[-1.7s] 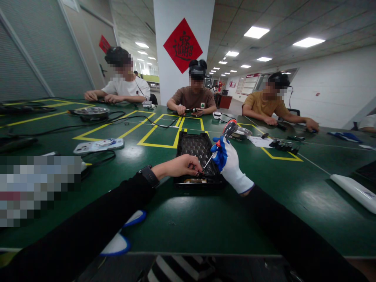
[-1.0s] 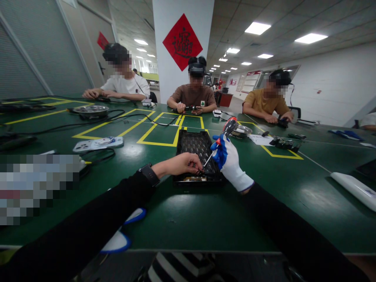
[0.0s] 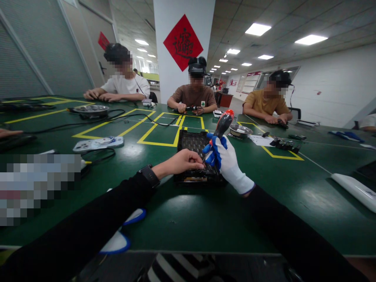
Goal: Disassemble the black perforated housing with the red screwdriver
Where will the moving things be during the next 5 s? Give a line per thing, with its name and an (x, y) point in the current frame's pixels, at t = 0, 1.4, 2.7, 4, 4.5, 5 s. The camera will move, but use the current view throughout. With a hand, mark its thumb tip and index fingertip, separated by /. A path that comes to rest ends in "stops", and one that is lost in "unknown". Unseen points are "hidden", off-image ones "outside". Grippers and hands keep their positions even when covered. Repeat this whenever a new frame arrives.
red and black screwdriver: (217, 135) (218, 137) (217, 136) (219, 136) (227, 134) (222, 134)
left hand: (204, 168)/(204, 168) (206, 168)/(204, 169) (205, 168)/(204, 168) (206, 167)/(205, 168) (200, 153)/(201, 157) (207, 166)/(206, 165)

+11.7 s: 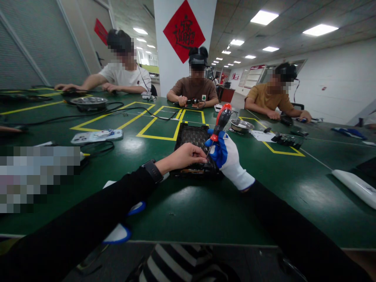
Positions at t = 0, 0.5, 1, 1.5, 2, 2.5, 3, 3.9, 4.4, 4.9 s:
red and black screwdriver: (218, 128) (221, 131) (222, 130) (222, 130) (210, 162) (167, 137) (160, 152) (161, 157) stops
black perforated housing: (196, 147) (196, 147) (196, 147) (196, 147) (196, 147) (196, 147) (194, 150) (258, 159) (291, 163) (289, 162)
left hand: (207, 162)/(207, 161) (207, 161)/(206, 161) (208, 162)/(207, 162) (207, 161)/(207, 161) (201, 138)/(208, 147) (159, 113)/(172, 121) (163, 135)/(164, 142) (165, 143)/(164, 147) stops
right hand: (223, 133)/(213, 132) (224, 131)/(216, 133) (221, 133)/(217, 137) (222, 132)/(217, 135) (208, 152)/(210, 142) (232, 134)/(227, 132) (214, 154)/(218, 162) unknown

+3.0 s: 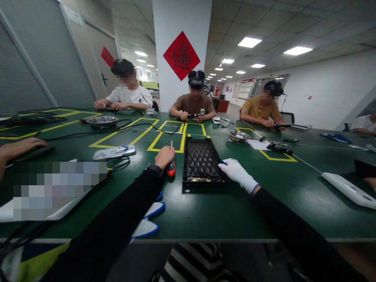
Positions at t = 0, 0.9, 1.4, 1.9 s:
black perforated housing: (202, 161) (256, 166) (284, 169) (281, 167)

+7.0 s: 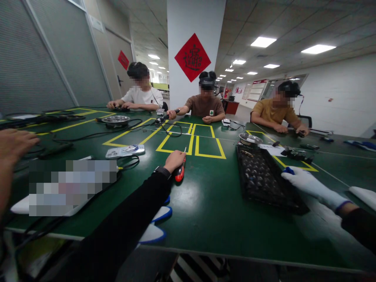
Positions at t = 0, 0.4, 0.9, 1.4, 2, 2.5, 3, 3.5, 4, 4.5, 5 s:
red and black screwdriver: (180, 169) (187, 160) (219, 151) (245, 155) (240, 156) (240, 158) (238, 159) (235, 162) (235, 171) stops
black perforated housing: (264, 178) (213, 171) (218, 174) (218, 174) (213, 169) (213, 171) (213, 171) (213, 171) (212, 171) stops
left hand: (186, 154)/(183, 161) (189, 144)/(189, 152) (207, 130)/(211, 137) (180, 138)/(184, 146) (194, 157)/(194, 154) (192, 159)/(193, 159) stops
right hand: (281, 174)/(285, 176) (233, 167)/(236, 170) (212, 158)/(211, 139) (235, 160)/(240, 150) (228, 161)/(232, 150) (237, 159)/(235, 152) (231, 162)/(231, 162) (231, 163)/(232, 158) (240, 157)/(240, 161) (234, 157)/(240, 163) (203, 167)/(203, 167)

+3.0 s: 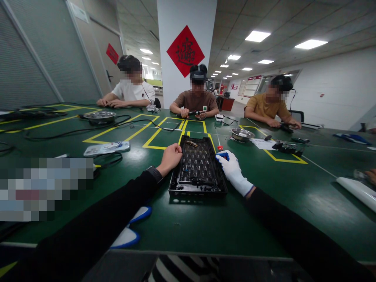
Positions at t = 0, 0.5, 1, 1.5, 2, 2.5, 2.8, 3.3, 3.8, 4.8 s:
red and black screwdriver: (222, 151) (219, 155) (219, 165) (219, 165) (219, 165) (219, 165) (219, 165) (219, 165) (219, 165) hidden
small brass-colored metal part: (192, 143) (192, 143) (192, 143) (192, 143) (192, 143) (192, 143) (192, 143) (192, 143) (190, 143) (194, 155)
left hand: (179, 155)/(180, 154) (179, 155)/(180, 154) (178, 156)/(180, 155) (178, 156)/(180, 155) (180, 156)/(181, 155) (192, 157)/(191, 155) (187, 157)/(189, 155) (182, 157)/(188, 155) (181, 156)/(187, 156) (198, 162)/(198, 153)
right hand: (220, 157)/(219, 156) (220, 157)/(222, 153) (229, 151)/(229, 155) (223, 151)/(229, 157) (190, 163)/(190, 162) (193, 152)/(195, 155) (193, 157)/(195, 160) (195, 150)/(192, 149) (193, 141)/(196, 142) (201, 159)/(198, 156)

